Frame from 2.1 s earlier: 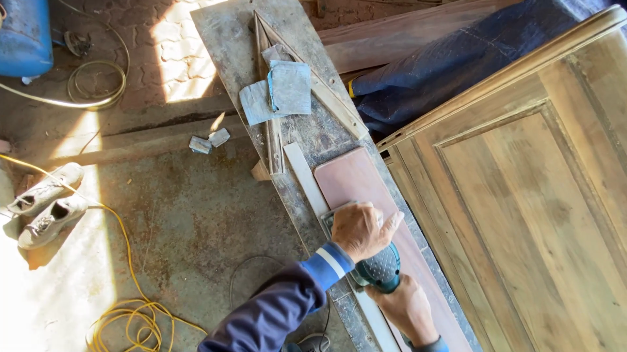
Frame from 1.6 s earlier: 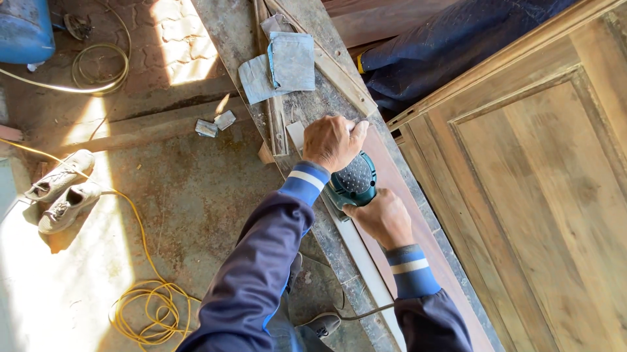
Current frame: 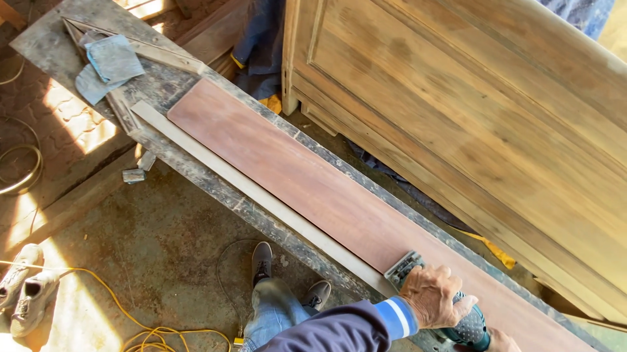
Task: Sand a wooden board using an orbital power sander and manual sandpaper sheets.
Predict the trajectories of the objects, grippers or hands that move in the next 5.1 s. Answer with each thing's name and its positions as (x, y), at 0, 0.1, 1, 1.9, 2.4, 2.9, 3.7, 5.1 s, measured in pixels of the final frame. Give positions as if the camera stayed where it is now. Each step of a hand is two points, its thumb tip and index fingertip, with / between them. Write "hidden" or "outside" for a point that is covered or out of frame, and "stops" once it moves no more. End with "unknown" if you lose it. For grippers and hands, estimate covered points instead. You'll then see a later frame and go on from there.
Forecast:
teal orbital power sander: (453, 315) (451, 317) (379, 235) (535, 337) (448, 226) (520, 287) (463, 289) (156, 121)
left hand: (473, 303)/(448, 293) (472, 304)/(448, 294) (364, 204)/(357, 209) (539, 311)/(518, 309) (432, 182)/(418, 193) (519, 247)/(499, 251) (453, 236)/(439, 249) (162, 87)/(168, 104)

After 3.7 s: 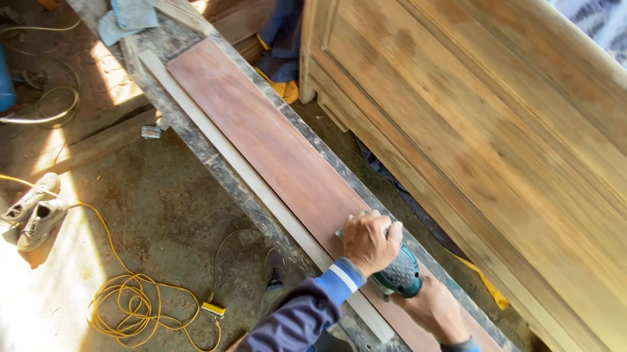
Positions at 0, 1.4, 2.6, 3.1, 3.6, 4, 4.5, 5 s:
teal orbital power sander: (394, 270) (151, 76) hidden hidden hidden (172, 35) (151, 24) (148, 26)
folded blue-grey sandpaper sheet: (134, 13) (134, 13) (134, 13) (134, 13) (134, 13) (136, 20) outside outside
left hand: (399, 222)/(386, 235) (157, 45)/(162, 62) (447, 290)/(441, 288) (280, 169)/(278, 164) (164, 65)/(151, 52) (179, 69)/(169, 50) outside/(95, 2) (137, 47)/(144, 47)
right hand: (394, 299)/(408, 294) (176, 113)/(198, 112) unknown

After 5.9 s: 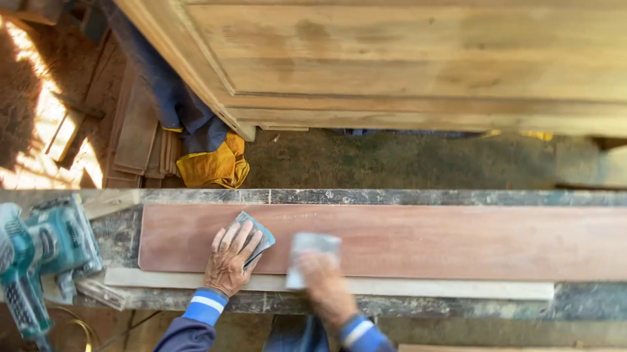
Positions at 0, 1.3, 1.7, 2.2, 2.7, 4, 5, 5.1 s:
folded blue-grey sandpaper sheet: (252, 236) (349, 256) (355, 257) (366, 264) (391, 259) (297, 252) (279, 246) (277, 245)
folded grey sandpaper sheet: (313, 257) (481, 271) (478, 268) (497, 264) (497, 260) (376, 274) (400, 214) (325, 232)
left hand: (259, 259)/(258, 234) (323, 273)/(347, 251) (318, 274)/(351, 261) (322, 279)/(357, 269) (342, 271)/(385, 265) (270, 273)/(288, 264) unknown
right hand: (321, 285)/(309, 258) (453, 272)/(467, 259) (451, 267)/(470, 255) (468, 264)/(485, 251) (470, 263)/(483, 249) (367, 287)/(380, 268) (379, 230)/(391, 213) (328, 248)/(330, 224)

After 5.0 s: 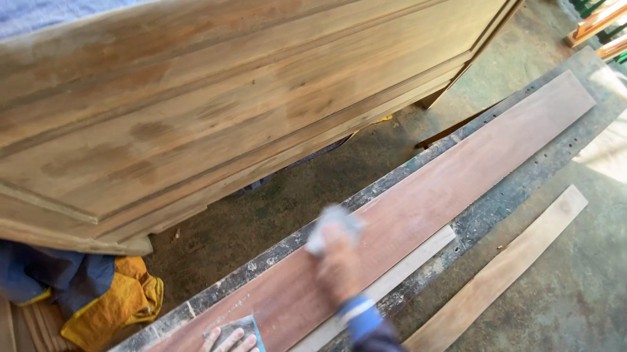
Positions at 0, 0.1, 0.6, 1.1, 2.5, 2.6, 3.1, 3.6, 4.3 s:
folded blue-grey sandpaper sheet: (235, 337) (235, 336) (334, 243) (379, 248) (310, 305) (325, 296) (317, 303) (314, 305) outside
folded grey sandpaper sheet: (335, 230) (279, 288) (431, 212) (429, 212) (427, 209) (427, 209) (425, 209) (420, 225) (313, 274)
right hand: (326, 254)/(327, 233) (291, 300)/(279, 278) (415, 227)/(417, 210) (412, 229)/(414, 210) (411, 230)/(411, 208) (411, 231)/(411, 208) (410, 231)/(409, 209) (397, 241)/(400, 223) (301, 298)/(298, 277)

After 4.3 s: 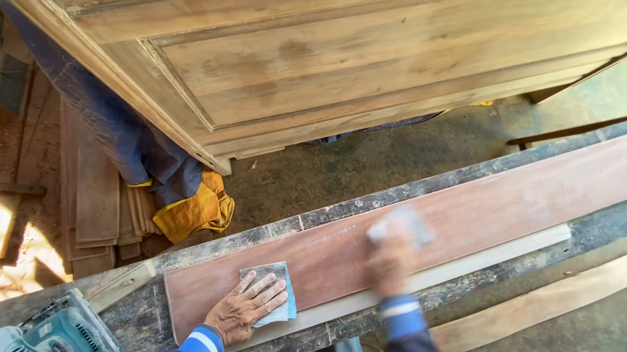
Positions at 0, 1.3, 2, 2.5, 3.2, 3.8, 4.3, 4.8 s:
folded blue-grey sandpaper sheet: (269, 291) (330, 254) (308, 253) (352, 247) (225, 273) (319, 236) (300, 231) (312, 232)
folded grey sandpaper sheet: (401, 229) (479, 227) (479, 225) (486, 226) (450, 233) (443, 224) (501, 211) (497, 204)
left hand: (256, 317)/(285, 291) (323, 272)/(348, 249) (317, 270)/(328, 248) (348, 268)/(363, 249) (242, 294)/(240, 267) (328, 254)/(337, 234) (330, 244)/(326, 220) (330, 251)/(326, 222)
right hand: (383, 247)/(385, 228) (453, 237)/(459, 222) (455, 234)/(459, 219) (461, 231)/(463, 219) (426, 232)/(424, 221) (422, 230)/(426, 215) (477, 223)/(479, 207) (475, 216)/(477, 200)

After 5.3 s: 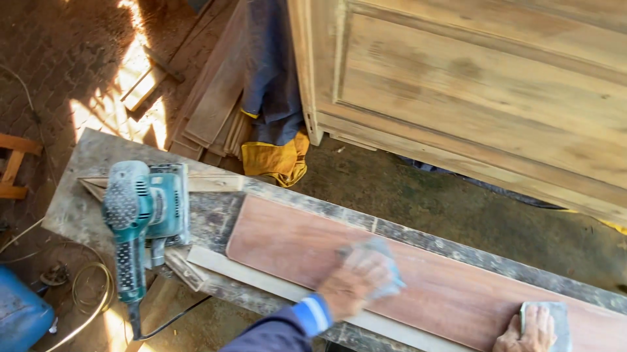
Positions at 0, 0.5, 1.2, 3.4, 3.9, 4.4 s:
folded blue-grey sandpaper sheet: (374, 267) (244, 239) (238, 242) (261, 239) (265, 250) (222, 240)
folded grey sandpaper sheet: (546, 323) (310, 223) (380, 248) hidden hidden (422, 308)
left hand: (372, 296)/(384, 271) (259, 260)/(257, 234) (257, 264)/(252, 235) (290, 237)/(266, 225) (291, 245)/(269, 234) (244, 244)/(233, 226)
right hand: (513, 330)/(524, 320) (316, 252)/(305, 220) (373, 274)/(363, 242) unknown

